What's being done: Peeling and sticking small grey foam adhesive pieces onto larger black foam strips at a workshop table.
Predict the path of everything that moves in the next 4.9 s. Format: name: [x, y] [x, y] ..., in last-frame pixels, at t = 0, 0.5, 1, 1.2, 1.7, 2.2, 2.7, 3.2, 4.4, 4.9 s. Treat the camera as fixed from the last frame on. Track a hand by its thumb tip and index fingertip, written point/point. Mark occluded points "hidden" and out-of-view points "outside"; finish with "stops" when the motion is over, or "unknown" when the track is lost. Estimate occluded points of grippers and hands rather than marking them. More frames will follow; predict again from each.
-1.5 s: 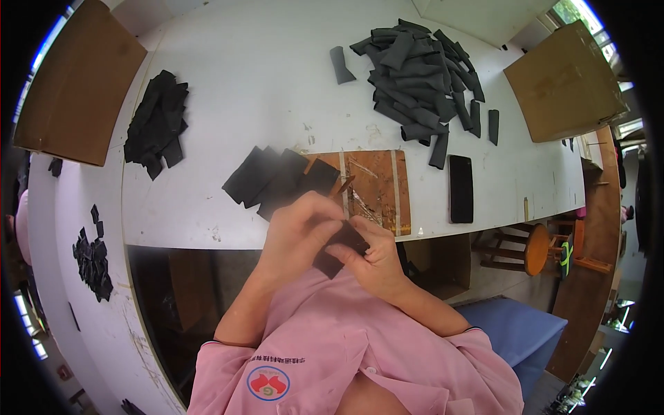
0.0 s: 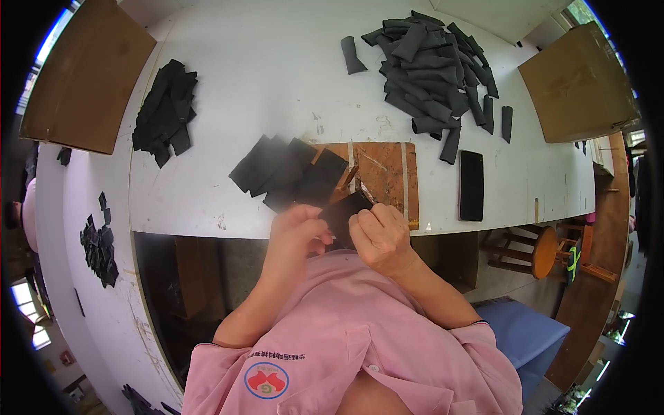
black fabric sleeve piece: [344, 216] [336, 200] [348, 196] [343, 199] [353, 248] [350, 219] [330, 187] [371, 217] [348, 187] [350, 180]
left hand: [321, 221]/[324, 216] [332, 218]/[330, 214] [339, 215]/[339, 202] [329, 210]/[332, 194] [345, 283]/[378, 232] [340, 215]/[339, 205] [292, 160]/[345, 125] [362, 208]/[363, 189] [346, 176]/[354, 163] [339, 162]/[343, 154]
right hand: [358, 232]/[360, 226] [349, 222]/[352, 216] [353, 217]/[358, 220] [350, 208]/[352, 216] [362, 227]/[362, 233] [360, 210]/[365, 212] [360, 162]/[366, 181] [368, 217]/[391, 206] [356, 162]/[355, 177] [358, 160]/[359, 175]

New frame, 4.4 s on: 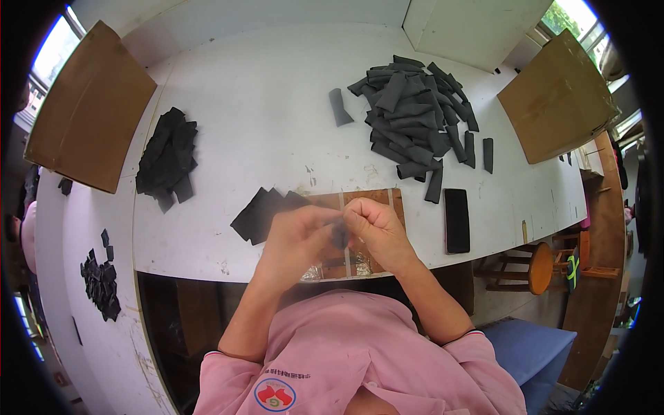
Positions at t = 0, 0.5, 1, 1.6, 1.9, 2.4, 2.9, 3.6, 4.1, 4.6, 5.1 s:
black fabric sleeve piece: [339, 234] [340, 228] [325, 228] [333, 238] [337, 231] [323, 227] [338, 231] [419, 71] [395, 93] stops
black fabric sleeve piece: [248, 215] [248, 215] [248, 215] [248, 215] [248, 215] [248, 215] [248, 215] [248, 215] [239, 205] [209, 205] [338, 267]
black fabric sleeve piece: hidden hidden hidden hidden hidden hidden [274, 207] [274, 207] [252, 195] [255, 210] [255, 210]
left hand: [336, 227]/[343, 214] [330, 215]/[333, 207] [311, 224]/[326, 203] [327, 238]/[330, 222] [332, 233]/[339, 223] [358, 236]/[353, 231] [339, 229]/[340, 215] [257, 203]/[247, 194] [236, 205]/[234, 207] [209, 209]/[205, 206] [320, 273]/[322, 263]
right hand: [345, 213]/[345, 226] [347, 212]/[348, 224] [339, 216]/[341, 229] [336, 222]/[338, 234] [352, 220]/[354, 215] [340, 243]/[347, 237] [338, 236]/[348, 234] [404, 106]/[391, 133] [340, 267]/[346, 274] [321, 282]/[328, 283] [328, 267]/[329, 268]

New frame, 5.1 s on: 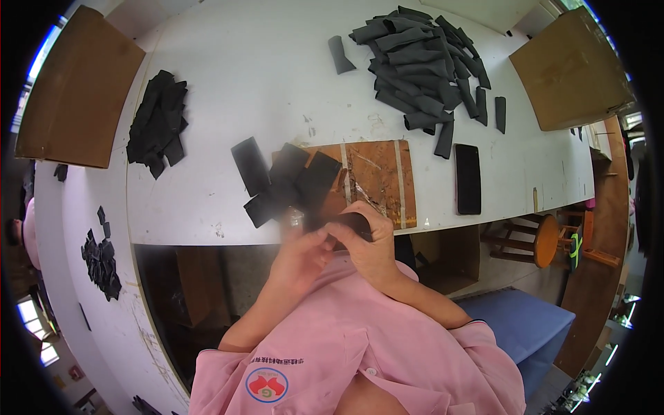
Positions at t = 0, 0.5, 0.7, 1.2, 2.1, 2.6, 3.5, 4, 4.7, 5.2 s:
black fabric sleeve piece: [340, 225] [351, 221] [347, 219] [342, 219] [340, 215] [334, 212] [334, 215] [337, 175] [352, 188] [333, 185]
left hand: [321, 232]/[323, 221] [332, 239]/[328, 234] [336, 231]/[334, 232] [331, 229]/[329, 228] [320, 217]/[312, 207] [306, 219]/[305, 200] [309, 186]/[341, 154] [324, 174]/[322, 148] [363, 193]/[363, 183] [328, 176]/[334, 165]
right hand: [330, 225]/[331, 226] [344, 221]/[357, 220] [347, 226]/[356, 220] [353, 226]/[356, 223] [338, 218]/[342, 211] [333, 216]/[336, 227] [350, 168]/[355, 180] [348, 166]/[351, 177] [343, 201]/[349, 193] [338, 192]/[350, 181]

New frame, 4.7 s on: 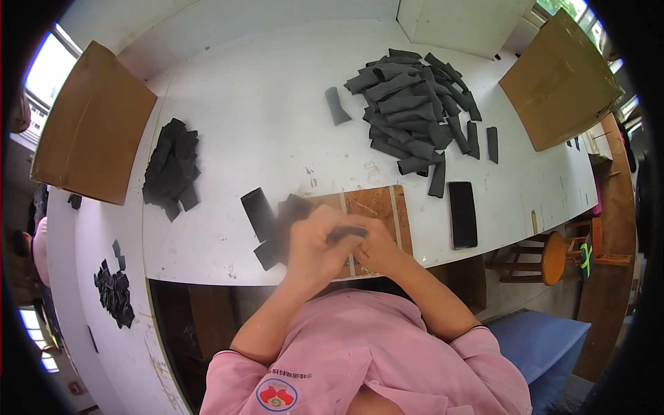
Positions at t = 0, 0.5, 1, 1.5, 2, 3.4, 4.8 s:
black fabric sleeve piece: [347, 233] [328, 233] [317, 213] [385, 89] stops
black fabric sleeve piece: [258, 214] [258, 214] [258, 214] [239, 199] [349, 256] [356, 248] [351, 250]
left hand: [354, 238]/[353, 230] [318, 228]/[323, 218] [268, 208]/[267, 199] [234, 202]/[232, 202] [321, 263]/[321, 241] [331, 277]/[331, 267] unknown
right hand: [338, 246]/[344, 238] [333, 238]/[344, 228] [329, 240]/[349, 237] [351, 245]/[348, 252] [354, 255]/[344, 251] [365, 245]/[353, 244] [359, 243]/[349, 243]

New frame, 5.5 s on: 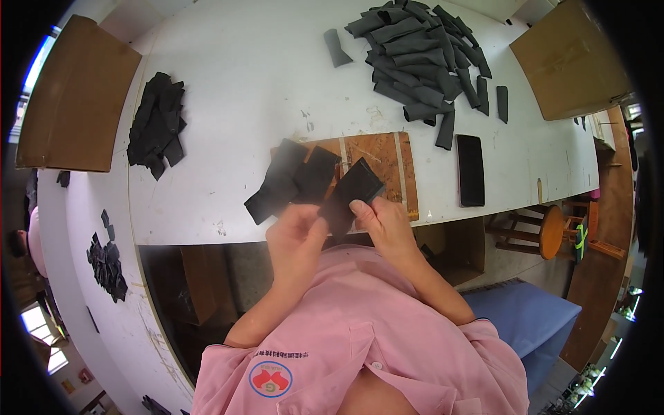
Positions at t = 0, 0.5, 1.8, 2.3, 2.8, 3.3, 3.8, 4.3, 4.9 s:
black fabric sleeve piece: [350, 196] [335, 204] [329, 219] [332, 218] [331, 259] [333, 210] [320, 173] [322, 164] [330, 173]
left hand: [328, 218]/[326, 216] [319, 211]/[315, 208] [335, 235]/[325, 199] [322, 218]/[316, 207] [316, 265]/[336, 221] [327, 217]/[327, 202] [291, 164]/[315, 134] [296, 154]/[311, 139] [312, 170]/[318, 152]
right hand: [352, 209]/[360, 211] [338, 218]/[337, 214] [344, 222]/[348, 226] [339, 226]/[349, 225] [342, 230]/[335, 240] [340, 209]/[353, 205] [334, 139]/[344, 164] [331, 149]/[334, 169] [334, 157]/[335, 170]

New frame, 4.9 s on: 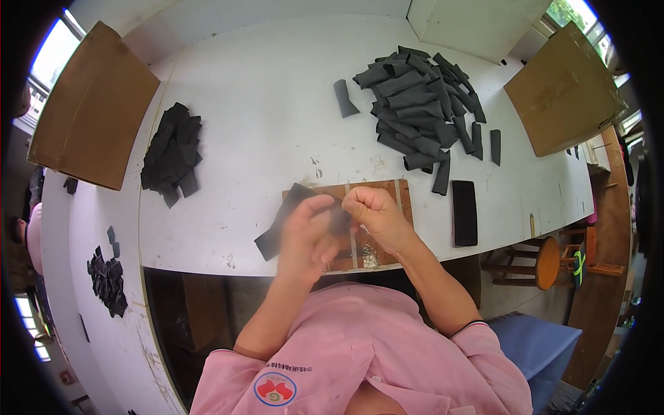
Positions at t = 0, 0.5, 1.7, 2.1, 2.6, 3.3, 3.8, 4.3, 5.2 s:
black fabric sleeve piece: [338, 218] [344, 218] [340, 211] [345, 213] [348, 220] [336, 216] [330, 217] [421, 71] [421, 71]
black fabric sleeve piece: [296, 199] [296, 199] [296, 199] [296, 199] [296, 199] [296, 199] [296, 199] [297, 200] [311, 228]
left hand: [323, 214]/[328, 199] [340, 220]/[336, 197] [328, 218]/[328, 220] [350, 225]/[354, 203] [353, 225]/[354, 218] [306, 212]/[315, 208] [305, 208]/[311, 210] [291, 200]/[281, 194] [293, 242]/[293, 234]
right hand: [343, 204]/[343, 215] [345, 203]/[346, 215] [332, 231]/[353, 226] [351, 224]/[352, 207] [341, 233]/[350, 228] [336, 232]/[353, 229] [332, 232]/[352, 228] [389, 148]/[379, 171] [313, 235]/[318, 243]

